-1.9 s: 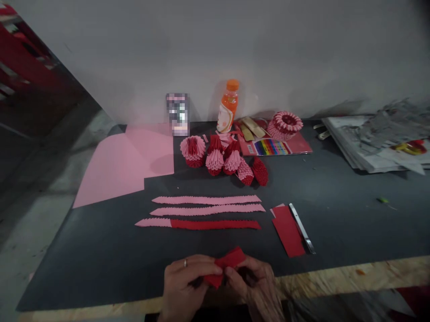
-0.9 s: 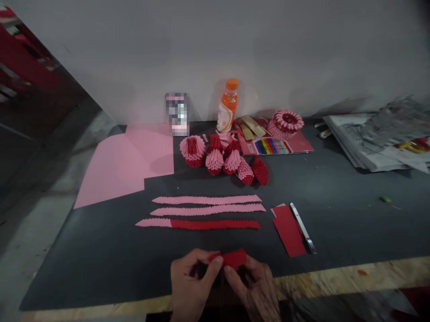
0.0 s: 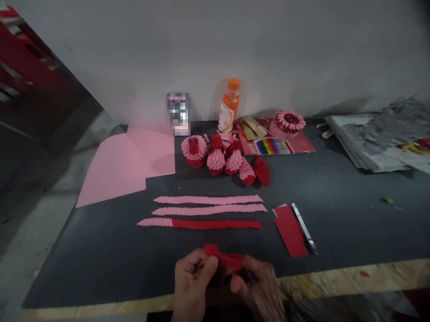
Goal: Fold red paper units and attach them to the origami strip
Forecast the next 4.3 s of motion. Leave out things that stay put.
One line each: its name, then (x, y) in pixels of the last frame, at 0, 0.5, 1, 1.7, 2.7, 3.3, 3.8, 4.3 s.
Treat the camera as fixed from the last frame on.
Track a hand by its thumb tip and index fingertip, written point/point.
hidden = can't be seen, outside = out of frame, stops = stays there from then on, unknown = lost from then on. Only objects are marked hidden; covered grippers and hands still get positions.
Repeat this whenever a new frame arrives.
red paper piece: (223, 258) (227, 259) (228, 256) (220, 265) (224, 270) (224, 260) (223, 260) (220, 259)
left hand: (217, 253)/(221, 270) (235, 262)/(229, 281) (226, 261)/(226, 275) (218, 256)/(224, 267) (224, 266)/(223, 270) (225, 259)/(229, 265) (219, 260)/(226, 268) (226, 257)/(232, 268)
right hand: (225, 271)/(227, 268) (239, 280)/(227, 277) (226, 258)/(227, 252) (222, 264)/(223, 257) (239, 285)/(231, 252) (229, 257)/(233, 257) (231, 256)/(232, 261) (233, 258)/(230, 258)

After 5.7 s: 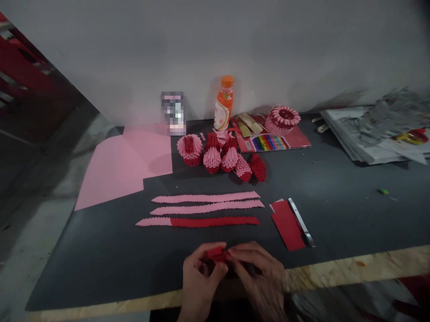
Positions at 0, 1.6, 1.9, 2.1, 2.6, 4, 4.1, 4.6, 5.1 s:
red paper piece: (218, 255) (216, 257) (213, 246) (214, 245) (218, 249) (217, 254) (217, 256) (223, 255) (226, 260)
left hand: (229, 257)/(227, 253) (223, 257)/(225, 264) (217, 246)/(216, 257) (219, 247)/(217, 262) (221, 254)/(221, 271) (214, 249)/(217, 258) (217, 250)/(220, 259) (224, 251)/(230, 256) (223, 260)/(231, 262)
right hand: (230, 255)/(227, 259) (227, 257)/(228, 266) (231, 253)/(229, 248) (237, 260)/(224, 257) (237, 266)/(223, 262) (222, 267)/(222, 271) (224, 264)/(224, 260) (233, 255)/(228, 260) (245, 288)/(227, 265)

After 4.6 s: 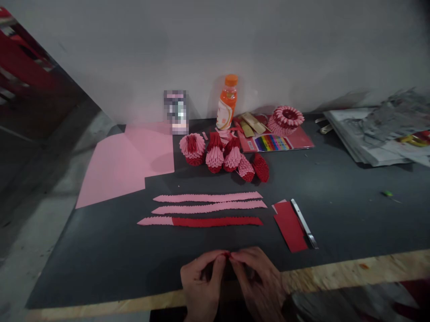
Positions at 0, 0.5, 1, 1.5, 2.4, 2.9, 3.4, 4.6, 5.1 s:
red paper piece: (226, 255) (228, 261) (229, 265) (228, 258) (222, 254) (224, 263) (228, 264) (237, 271) (242, 265)
left hand: (227, 252)/(232, 256) (226, 261)/(233, 263) (221, 264)/(229, 266) (222, 258)/(230, 263) (222, 251)/(228, 258) (223, 261)/(231, 262) (228, 259)/(232, 259) (216, 270)/(226, 262) (235, 261)/(237, 260)
right hand: (236, 256)/(231, 260) (248, 289)/(230, 265) (238, 261)/(230, 265) (237, 253)/(229, 258) (234, 254)/(226, 255) (241, 276)/(225, 269) (243, 270)/(231, 270) (243, 269)/(234, 271) (249, 264)/(244, 272)

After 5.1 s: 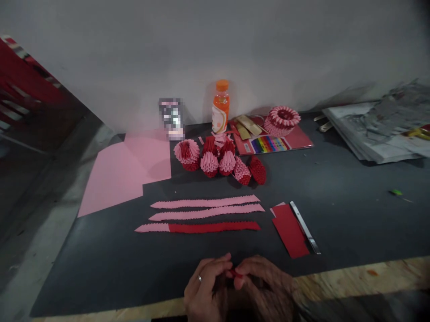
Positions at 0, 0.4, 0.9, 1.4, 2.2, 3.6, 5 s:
red paper piece: (234, 273) (243, 274) (281, 253) (264, 256) (240, 260) (244, 263) (243, 254)
red and pink origami strip: (198, 229) (198, 229) (184, 236) (175, 248) (174, 248) (176, 259) (177, 249)
left hand: (228, 269)/(232, 267) (228, 267)/(243, 277) (234, 248)/(242, 237) (225, 256)/(236, 255) (226, 256)/(237, 256) (226, 260)/(237, 254) (230, 256)/(238, 243)
right hand: (240, 272)/(237, 280) (249, 269)/(245, 275) (281, 253)/(276, 253) unknown

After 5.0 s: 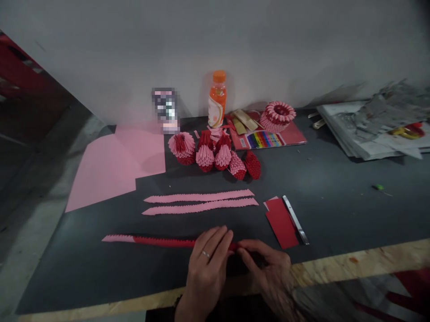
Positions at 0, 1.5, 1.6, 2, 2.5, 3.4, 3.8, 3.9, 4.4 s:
red and pink origami strip: (171, 243) (190, 221) stops
red paper piece: (282, 225) (237, 255) (235, 256) (234, 256) (232, 252) (234, 248) (235, 250) (238, 254) (216, 249)
left hand: (224, 248)/(232, 236) (216, 257)/(229, 257) (214, 260)/(225, 259) (221, 258)/(224, 263) (221, 253)/(220, 246) (221, 248)/(223, 256) (220, 249)/(220, 259) (220, 252)/(221, 261) (203, 251)/(205, 261)

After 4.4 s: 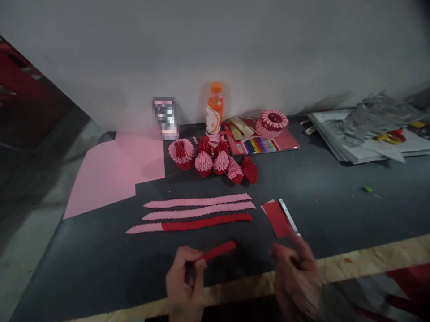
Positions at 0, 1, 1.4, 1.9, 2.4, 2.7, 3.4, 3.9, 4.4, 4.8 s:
red paper piece: (216, 252) (223, 260) (221, 257) (219, 254) (227, 268) (221, 258) (225, 258) (220, 258) stops
left hand: (204, 255)/(205, 265) (213, 259)/(217, 266) (214, 256)/(216, 258) (218, 252)/(220, 259) (235, 271)/(224, 268) (231, 264)/(220, 270) (221, 258)/(216, 263) (213, 263)/(216, 269) (214, 254)/(212, 263) (215, 253)/(212, 253)
right hand: (272, 245)/(285, 229) (217, 266)/(219, 281) (219, 262)/(223, 282) (219, 265)/(222, 274) (233, 272)/(229, 276) (227, 258)/(226, 262) (228, 265)/(227, 248) (221, 252)/(219, 261) (220, 261)/(217, 270) (220, 259)/(219, 265)

